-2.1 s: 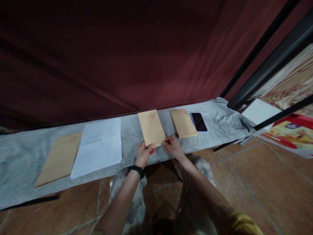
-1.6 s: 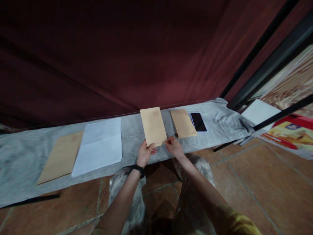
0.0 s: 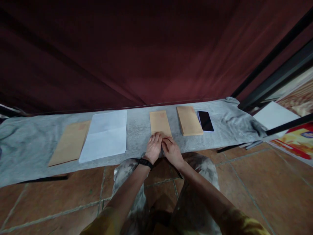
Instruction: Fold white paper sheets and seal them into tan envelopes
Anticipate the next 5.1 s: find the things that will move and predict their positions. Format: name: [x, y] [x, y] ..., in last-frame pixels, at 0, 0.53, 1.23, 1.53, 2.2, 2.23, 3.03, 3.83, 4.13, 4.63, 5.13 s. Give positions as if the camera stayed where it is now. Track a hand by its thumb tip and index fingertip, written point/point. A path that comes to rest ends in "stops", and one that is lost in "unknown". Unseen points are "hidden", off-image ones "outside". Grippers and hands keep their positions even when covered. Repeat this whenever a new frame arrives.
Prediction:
left hand: [159, 142]/[163, 137] [159, 142]/[163, 135] [161, 141]/[164, 135] [161, 140]/[163, 135] [156, 141]/[159, 134] [156, 142]/[160, 134] [162, 153]/[162, 142] [158, 154]/[162, 142] [158, 154]/[162, 142] [163, 155]/[161, 142] [162, 153]/[163, 143]
right hand: [163, 143]/[160, 141] [155, 164]/[149, 156] [150, 181]/[142, 155] [151, 188]/[139, 160] [166, 144]/[162, 138] [166, 145]/[162, 139] [166, 150]/[164, 140] [166, 149]/[164, 140] [165, 149]/[164, 140] [168, 149]/[169, 141] [163, 150]/[164, 141]

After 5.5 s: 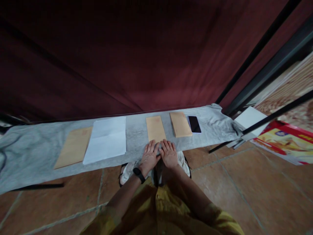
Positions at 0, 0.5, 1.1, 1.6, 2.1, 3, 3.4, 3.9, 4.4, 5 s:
left hand: [160, 156]/[159, 145] [157, 154]/[158, 144] [160, 154]/[160, 144] [158, 153]/[159, 144] [159, 155]/[157, 145] [159, 155]/[156, 145] [159, 156]/[156, 145] [159, 156]/[156, 144] [156, 142]/[153, 135] [158, 142]/[155, 139]
right hand: [161, 150]/[161, 143] [158, 150]/[160, 141] [161, 151]/[162, 143] [158, 152]/[158, 143] [162, 152]/[162, 143] [163, 150]/[163, 143] [165, 141]/[165, 138] [165, 140]/[166, 142] stops

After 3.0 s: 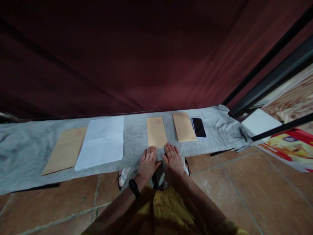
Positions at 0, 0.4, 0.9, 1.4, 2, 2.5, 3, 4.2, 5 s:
tan envelope: [156, 132] [156, 131] [158, 130] [159, 127] [158, 127] [161, 126] [161, 128] stops
left hand: [159, 161]/[156, 149] [159, 161]/[156, 149] [160, 161]/[156, 148] [157, 146]/[153, 138] [158, 146]/[155, 142] [153, 146]/[152, 143] [151, 146]/[151, 145] [166, 160]/[167, 147] [161, 157]/[166, 148]
right hand: [164, 156]/[164, 147] [166, 144]/[167, 141] [166, 144]/[167, 146] [168, 144]/[170, 145] [166, 144]/[169, 145] [168, 144]/[169, 146] [169, 144]/[169, 145] [170, 144]/[171, 144] [161, 155]/[162, 145]

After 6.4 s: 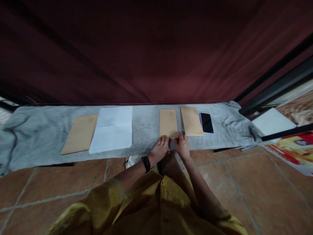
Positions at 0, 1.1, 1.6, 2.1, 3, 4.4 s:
tan envelope: [168, 123] [161, 123] [164, 123] [175, 124] [185, 122] [192, 120]
left hand: [169, 151]/[169, 139] [172, 132]/[172, 134] [171, 138]/[168, 137] [177, 139]/[175, 136] [179, 139]/[177, 125] [181, 138]/[189, 131]
right hand: [176, 140]/[177, 135] [174, 137]/[170, 134] [175, 146]/[172, 137] [189, 141]/[186, 139] [196, 139]/[195, 138] [202, 136]/[201, 135]

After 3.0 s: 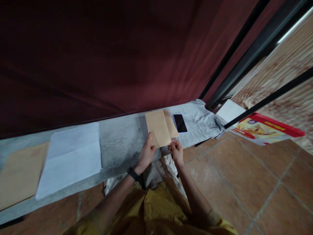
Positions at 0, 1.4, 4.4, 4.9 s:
tan envelope: [158, 129] [165, 125] stops
left hand: [155, 147]/[151, 134] [157, 145]/[163, 137] [163, 137]/[163, 133] [162, 138]/[164, 134]
right hand: [171, 143]/[170, 142] [176, 138]/[176, 138] [179, 135]/[176, 134] [178, 135]/[176, 134]

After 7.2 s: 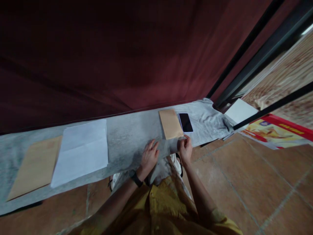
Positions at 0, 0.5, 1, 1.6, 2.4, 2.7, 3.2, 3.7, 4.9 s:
white paper sheet: [82, 151] [82, 151] [81, 151] [101, 150] [141, 143] stops
left hand: [157, 151]/[159, 143] [103, 168]/[94, 159] [99, 168]/[91, 161] [113, 168]/[119, 153] [139, 153]/[140, 142] [143, 151]/[146, 142] [130, 153]/[125, 143] [139, 142]/[140, 133] [133, 142]/[129, 134]
right hand: [183, 140]/[182, 136] [148, 153]/[144, 151] [109, 161]/[105, 159] [124, 151]/[125, 150] [144, 149]/[143, 141] [141, 148]/[141, 139] [150, 148]/[151, 138] [140, 142]/[141, 133] [139, 152]/[140, 143]

